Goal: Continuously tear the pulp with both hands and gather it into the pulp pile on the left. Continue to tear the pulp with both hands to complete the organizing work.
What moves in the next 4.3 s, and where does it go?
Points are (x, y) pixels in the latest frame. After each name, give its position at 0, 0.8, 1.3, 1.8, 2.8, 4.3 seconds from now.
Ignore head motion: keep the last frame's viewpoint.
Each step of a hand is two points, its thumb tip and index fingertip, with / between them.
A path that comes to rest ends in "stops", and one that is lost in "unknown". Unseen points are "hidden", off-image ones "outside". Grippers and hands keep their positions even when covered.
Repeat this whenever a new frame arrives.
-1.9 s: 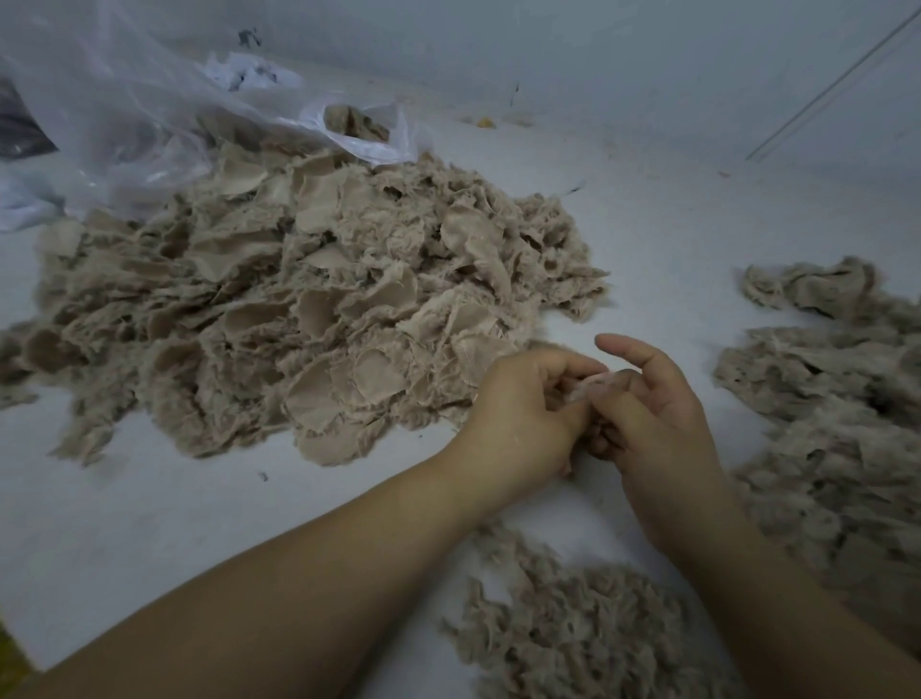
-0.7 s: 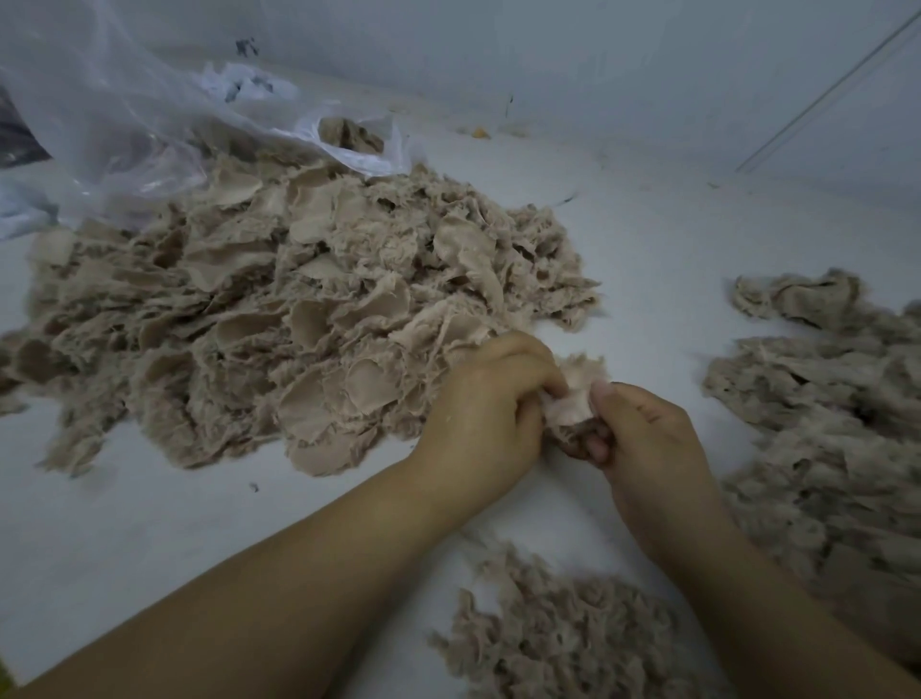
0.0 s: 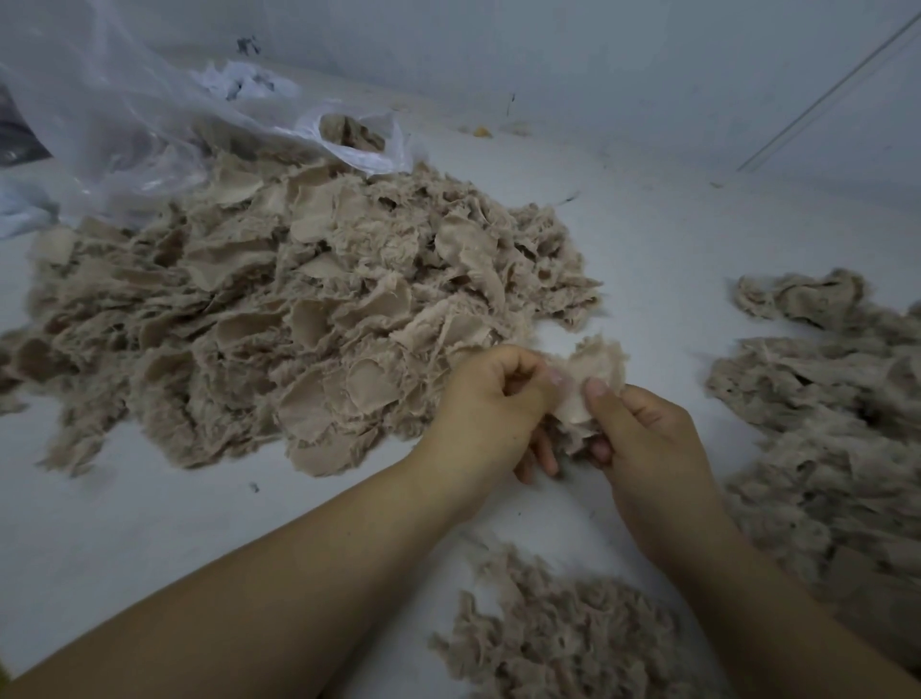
beige pulp piece: (584, 386) (580, 382) (545, 389) (574, 409) (537, 385) (568, 414)
left hand: (564, 374)/(554, 395) (580, 393)/(566, 357) (507, 356)/(513, 318) (552, 380)/(547, 406) (531, 350)/(537, 386) (510, 409)/(546, 409)
right hand: (591, 377)/(574, 426) (584, 381)/(560, 416) (606, 375)/(602, 441) (617, 366)/(602, 405) (569, 391)/(549, 442) (590, 379)/(619, 441)

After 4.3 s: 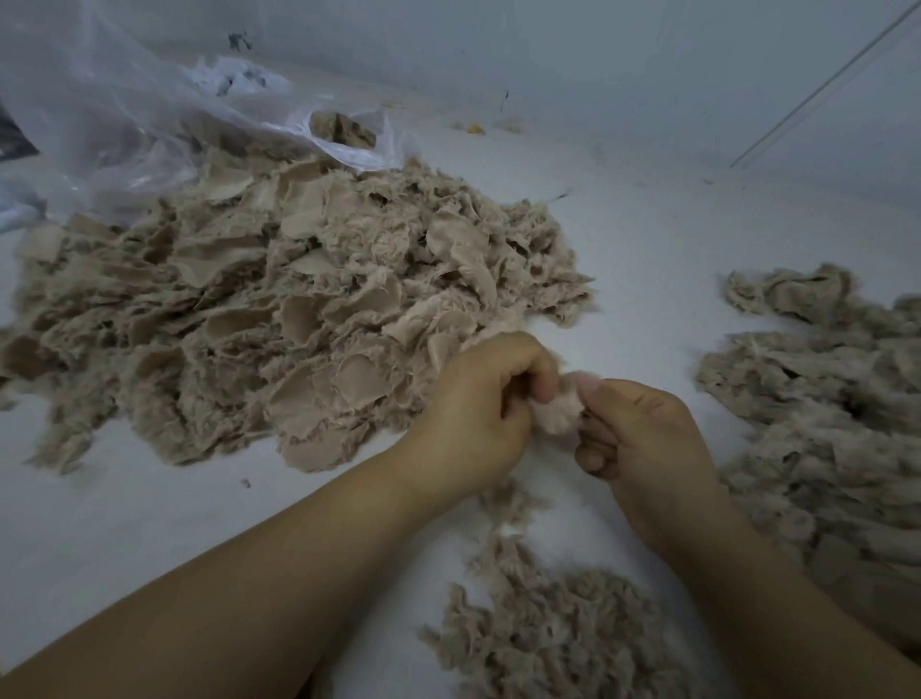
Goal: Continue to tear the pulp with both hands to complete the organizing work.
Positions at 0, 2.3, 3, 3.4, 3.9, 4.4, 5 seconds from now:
beige pulp piece: hidden hidden (617, 370) (617, 370) (609, 356) (591, 397) (589, 392)
large matted mass of beige pulp: (829, 450) outside (817, 422) (784, 417) stops
small heap of pulp shreds: (550, 630) (550, 630) (550, 630) (533, 680) (548, 655) stops
left hand: (501, 403)/(536, 403) (782, 447)/(806, 428) (647, 487)/(656, 424) (605, 515)/(596, 445) (576, 425)/(601, 437) (557, 415)/(559, 430) (571, 424)/(571, 426)
right hand: (580, 374)/(609, 434) (849, 369)/(846, 377) (706, 383)/(687, 377) (687, 378)/(671, 391) (612, 365)/(593, 376) (635, 369)/(604, 363) (633, 374)/(601, 370)

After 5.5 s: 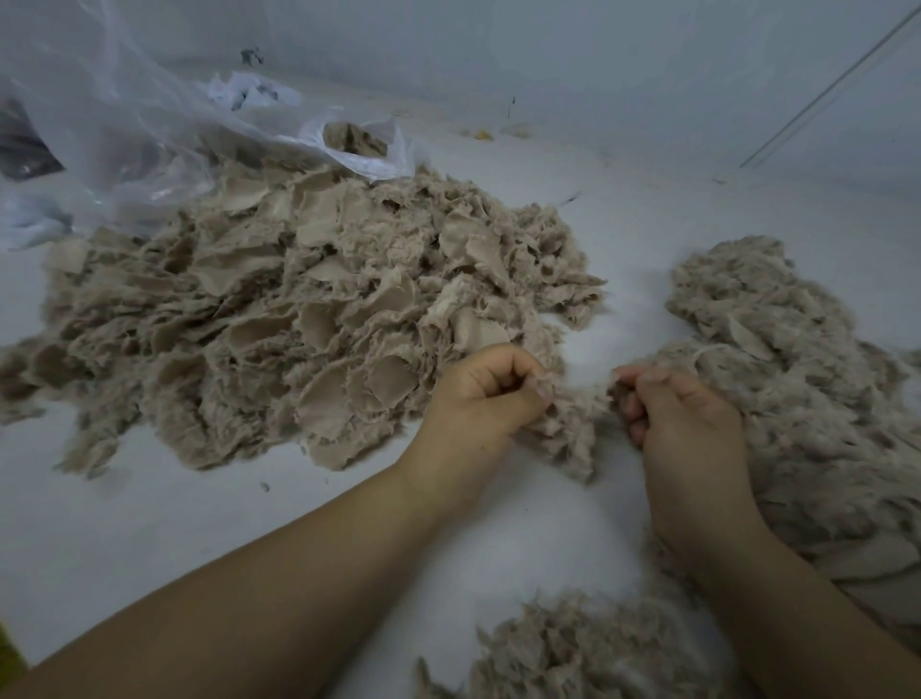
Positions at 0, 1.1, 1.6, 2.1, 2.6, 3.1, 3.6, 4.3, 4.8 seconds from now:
beige pulp piece: (573, 422) (551, 403) (502, 377) (527, 391) (548, 395) (550, 403) (544, 399) (536, 393) (550, 422)
left hand: (549, 394)/(550, 397) (524, 374)/(524, 392) (485, 357)/(496, 371) (522, 384)/(531, 392) (533, 386)/(534, 413) (537, 386)/(536, 405) (529, 374)/(522, 396) (527, 370)/(513, 383) (507, 408)/(514, 398)
right hand: (641, 376)/(614, 376) (550, 398)/(557, 425) (591, 430)/(622, 453) (546, 408)/(552, 389) (534, 408)/(562, 442) (562, 388)/(565, 437) (582, 379)/(576, 441) (537, 418)/(567, 458) (580, 386)/(571, 440)

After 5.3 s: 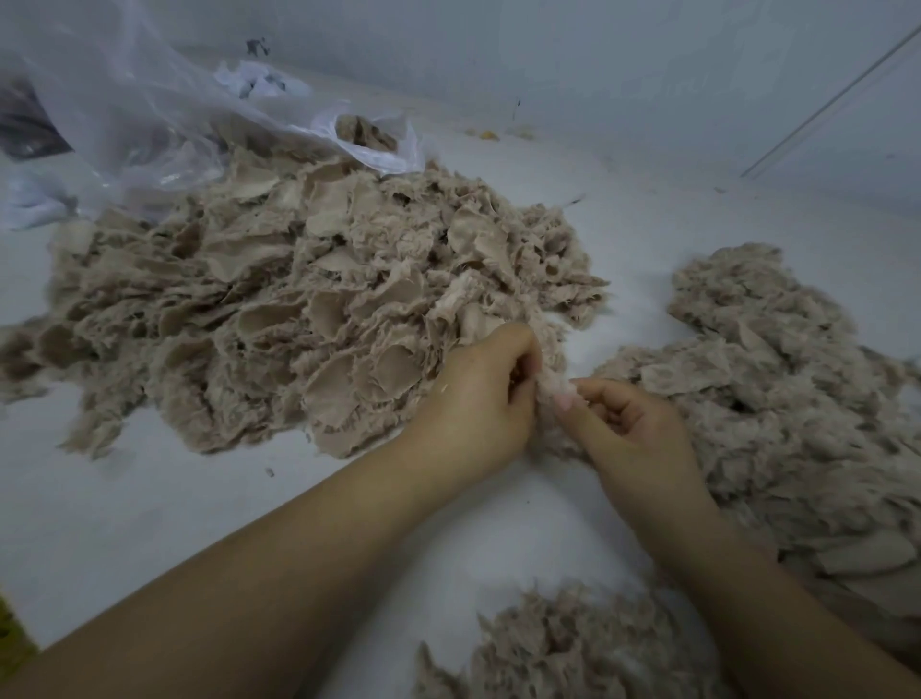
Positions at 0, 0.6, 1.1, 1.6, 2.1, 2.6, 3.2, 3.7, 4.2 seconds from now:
beige pulp piece: (553, 396) (566, 374) (547, 352) (553, 371) (560, 389) (578, 428) (543, 373) (556, 396) hidden
left hand: (519, 380)/(532, 378) (541, 379)/(543, 378) (548, 361)/(547, 408) (569, 381)/(558, 417) (573, 419)/(557, 420) (575, 395)/(552, 430) (533, 356)/(518, 388) (563, 395)/(561, 365) (488, 392)/(497, 387)
right hand: (556, 390)/(544, 398) (589, 380)/(594, 410) (581, 425)/(555, 406) (588, 379)/(577, 401) (580, 386)/(580, 419) (583, 377)/(570, 408) (536, 416)/(542, 444) (571, 394)/(561, 427) (637, 376)/(611, 392)

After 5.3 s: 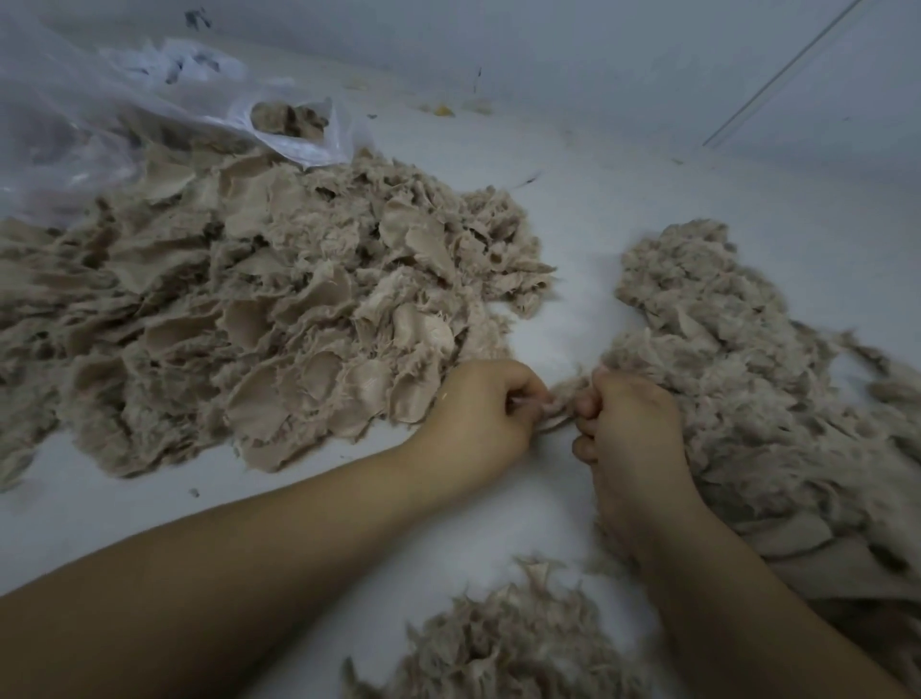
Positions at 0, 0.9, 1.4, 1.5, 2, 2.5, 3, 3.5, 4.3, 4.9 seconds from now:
beige pulp piece: (561, 401) (534, 386) (524, 404) (506, 399) (521, 422) (547, 407) (520, 411) (509, 413) hidden hidden
left hand: (531, 400)/(545, 411) (492, 374)/(496, 378) (501, 372)/(501, 383) (524, 391)/(503, 381) (502, 384)/(504, 408) (457, 355)/(463, 393) (512, 390)/(491, 388) (485, 377)/(468, 372) (585, 384)/(585, 391) (505, 388)/(501, 402)
right hand: (596, 377)/(598, 401) (574, 394)/(591, 399) (525, 385)/(542, 438) (528, 390)/(534, 439) (522, 389)/(515, 428) (552, 373)/(534, 417) (532, 375)/(529, 435) (510, 399)/(514, 434) (613, 365)/(579, 387) (594, 378)/(578, 368)

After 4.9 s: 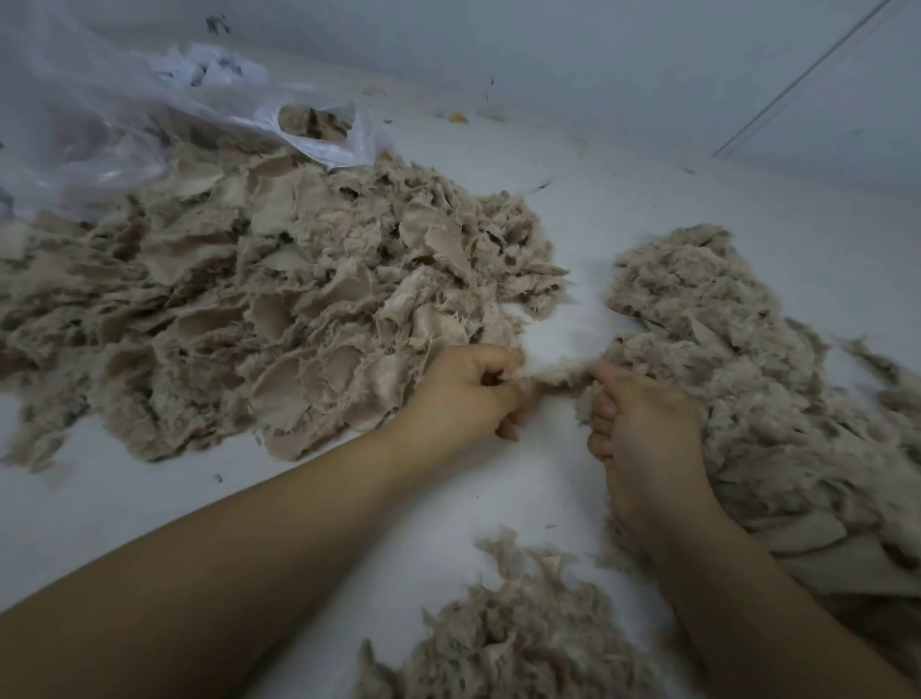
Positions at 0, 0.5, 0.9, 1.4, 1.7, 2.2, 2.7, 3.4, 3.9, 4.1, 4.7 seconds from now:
beige pulp piece: (555, 376) (563, 363) (548, 402) (555, 368) (552, 385) (564, 415) hidden hidden hidden hidden hidden
beige pulp piece: hidden hidden hidden hidden hidden hidden hidden hidden hidden (601, 377) (580, 394)
left hand: (518, 386)/(514, 400) (539, 364)/(548, 378) (515, 380)/(532, 360) (516, 386)/(543, 378) (523, 378)/(541, 368) (550, 384)/(551, 395) (455, 333)/(466, 345) (532, 443)/(526, 452) (587, 364)/(579, 365) (591, 374)/(594, 384) (567, 393)/(574, 400)
right hand: (606, 379)/(590, 368) (580, 365)/(559, 395) (572, 364)/(551, 399) (592, 350)/(561, 393) (558, 371)/(539, 392) (566, 358)/(541, 395) (545, 395)/(528, 445) (608, 382)/(604, 398) (609, 364)/(586, 356) (616, 366)/(608, 370) (599, 371)/(617, 389)

